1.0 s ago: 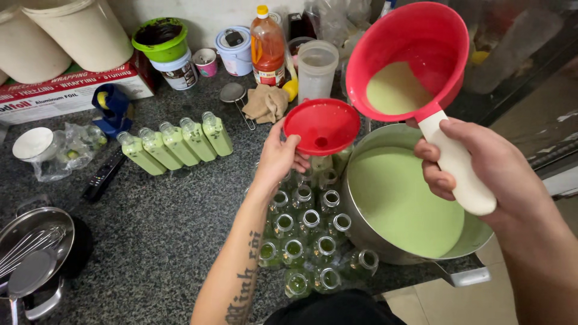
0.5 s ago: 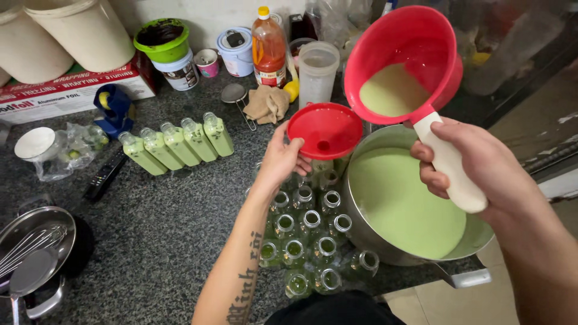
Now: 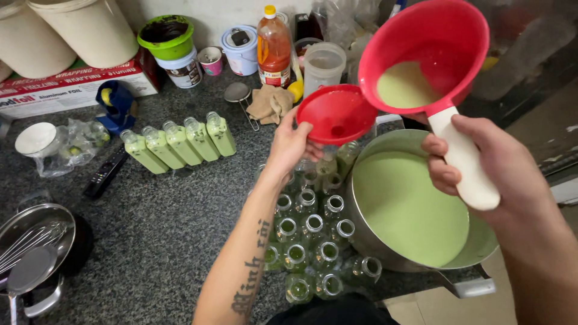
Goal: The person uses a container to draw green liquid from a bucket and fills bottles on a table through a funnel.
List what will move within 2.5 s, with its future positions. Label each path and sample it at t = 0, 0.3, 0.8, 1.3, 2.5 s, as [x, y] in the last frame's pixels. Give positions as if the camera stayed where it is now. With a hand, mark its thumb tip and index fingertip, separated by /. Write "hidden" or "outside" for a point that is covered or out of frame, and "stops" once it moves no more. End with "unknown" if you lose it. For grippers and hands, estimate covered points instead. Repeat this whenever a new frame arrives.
red ladle with white handle: [426, 63] [446, 61] [435, 68] [439, 63] [427, 75]
red plastic funnel: [337, 116] [360, 117] [362, 126] [362, 125] [334, 133]
left hand: [308, 128]/[304, 106] [332, 124]/[328, 100] [336, 129]/[331, 106] [336, 128]/[330, 105] [306, 142]/[299, 116]
right hand: [459, 119]/[452, 135] [468, 117]/[463, 129] [452, 120]/[448, 128] [466, 112]/[461, 127] [460, 131]/[456, 143]

